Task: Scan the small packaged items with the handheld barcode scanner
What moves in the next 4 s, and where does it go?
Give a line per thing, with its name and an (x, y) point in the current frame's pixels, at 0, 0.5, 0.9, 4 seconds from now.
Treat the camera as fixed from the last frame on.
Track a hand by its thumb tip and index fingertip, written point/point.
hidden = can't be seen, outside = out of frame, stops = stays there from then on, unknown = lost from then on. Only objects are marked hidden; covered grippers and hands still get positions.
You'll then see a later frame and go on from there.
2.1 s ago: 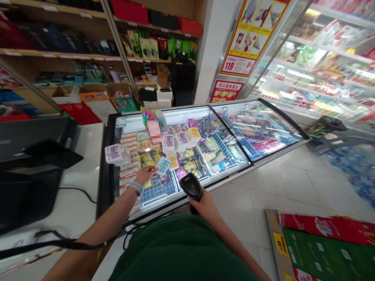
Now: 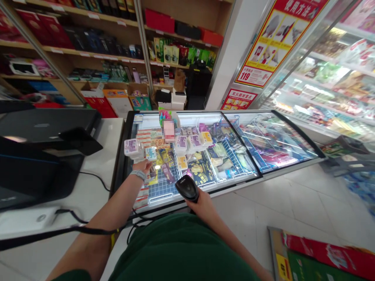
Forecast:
black handheld barcode scanner: (187, 188) (203, 193) (211, 194) (223, 173)
right hand: (188, 200)/(189, 194) (202, 204)/(203, 198) (210, 204)/(210, 200) (223, 182)/(223, 177)

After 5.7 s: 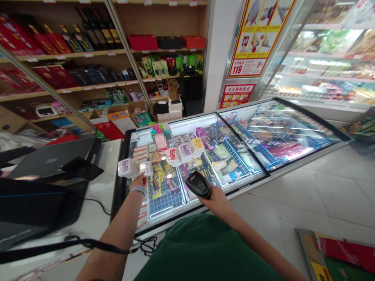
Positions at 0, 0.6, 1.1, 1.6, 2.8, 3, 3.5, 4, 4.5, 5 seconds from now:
black handheld barcode scanner: (198, 185) (198, 187) (202, 186) (203, 186) (191, 187) (193, 186) (194, 186) (198, 186) (200, 186) (186, 187)
clear packet with red label: (172, 155) (172, 155) (172, 155) (169, 158) (152, 168) (145, 169) stops
clear packet with purple label: hidden hidden hidden (174, 155) (174, 155) (174, 155) (174, 155) (174, 155) (169, 158) (161, 169)
right hand: (200, 197)/(199, 189) (200, 199)/(199, 192) (203, 198)/(204, 192) (204, 197)/(205, 192) (193, 199)/(193, 191) (195, 198)/(195, 191) (196, 198)/(196, 191) (200, 197)/(200, 192) (200, 198)/(201, 192) (189, 200)/(189, 190)

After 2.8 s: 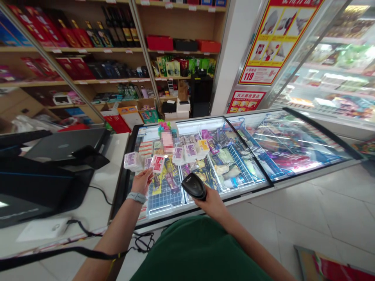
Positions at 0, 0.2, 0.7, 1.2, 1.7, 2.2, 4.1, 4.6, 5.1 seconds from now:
black handheld barcode scanner: (194, 187) (196, 186) (197, 186) (201, 186) (203, 187) (190, 186) (204, 180) (222, 185) (216, 184)
clear packet with red label: (158, 163) (150, 163) (150, 163) (150, 162) (150, 162) (150, 162) hidden hidden hidden
clear packet with purple label: (179, 154) (179, 154) (179, 154) (179, 154) (173, 156) (165, 166) (147, 162) stops
right hand: (195, 198)/(195, 191) (198, 198)/(198, 191) (199, 198)/(199, 191) (202, 197)/(203, 192) (203, 198)/(204, 193) (191, 199)/(192, 190) (205, 193)/(207, 186) (223, 196)/(224, 191) (218, 195)/(218, 190)

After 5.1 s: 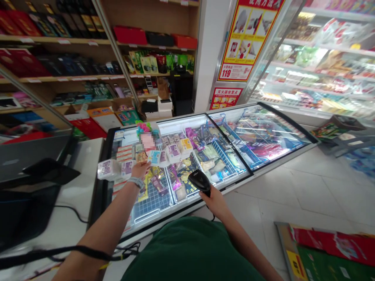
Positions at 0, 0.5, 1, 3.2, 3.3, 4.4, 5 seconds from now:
black handheld barcode scanner: (200, 182) (162, 183) (155, 183) (183, 182) (177, 181) (149, 187) (157, 189)
clear packet with blue label: (155, 158) (136, 171) (133, 173) (125, 167) (125, 167) (125, 167) hidden
clear packet with purple label: (163, 157) (163, 157) (163, 157) (155, 161) (152, 162) (126, 177) (124, 168)
left hand: (150, 160)/(149, 160) (129, 178)/(130, 178) (124, 180)/(126, 180) (148, 162)/(148, 162) unknown
right hand: (202, 193)/(202, 188) (169, 193)/(169, 187) (163, 193)/(162, 187) (187, 193)/(187, 186) (182, 192)/(181, 185) (158, 195)/(157, 188) (165, 198)/(164, 191)

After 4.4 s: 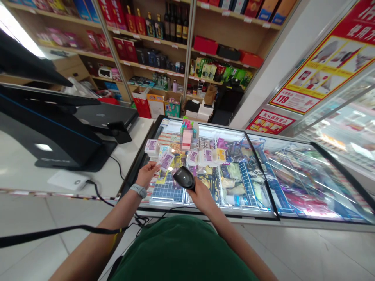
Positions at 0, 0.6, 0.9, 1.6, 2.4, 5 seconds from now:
black handheld barcode scanner: (185, 179) (189, 184) (192, 185) (223, 192) (199, 182) (215, 191)
clear packet with purple label: (166, 161) (165, 152) (165, 151) (166, 151) (166, 151) hidden
clear packet with purple label: (207, 155) (207, 155) (207, 155) (208, 155) (179, 162) (166, 151)
left hand: (159, 164)/(160, 165) (161, 155)/(160, 156) (166, 160)/(166, 161) (206, 158)/(205, 159) (176, 165)/(173, 165) (192, 156)/(191, 156)
right hand: (189, 190)/(190, 183) (193, 196)/(194, 190) (195, 198)/(196, 191) (223, 204)/(225, 200) (201, 195)/(202, 189) (215, 203)/(217, 199)

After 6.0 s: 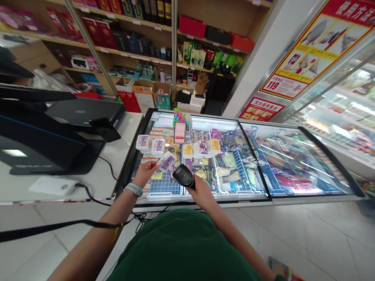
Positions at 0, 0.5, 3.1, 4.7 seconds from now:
black handheld barcode scanner: (184, 176) (182, 176) (206, 182) (184, 178)
clear packet with purple label: (167, 162) (165, 163) (148, 164) hidden
clear packet with yellow label: (188, 150) (188, 150) (184, 152) (146, 164)
left hand: (162, 167)/(160, 164) (160, 168)/(157, 166) (180, 156)/(178, 155) unknown
right hand: (189, 188)/(190, 182) (187, 187)/(187, 181) (208, 193)/(210, 188) (189, 189)/(189, 183)

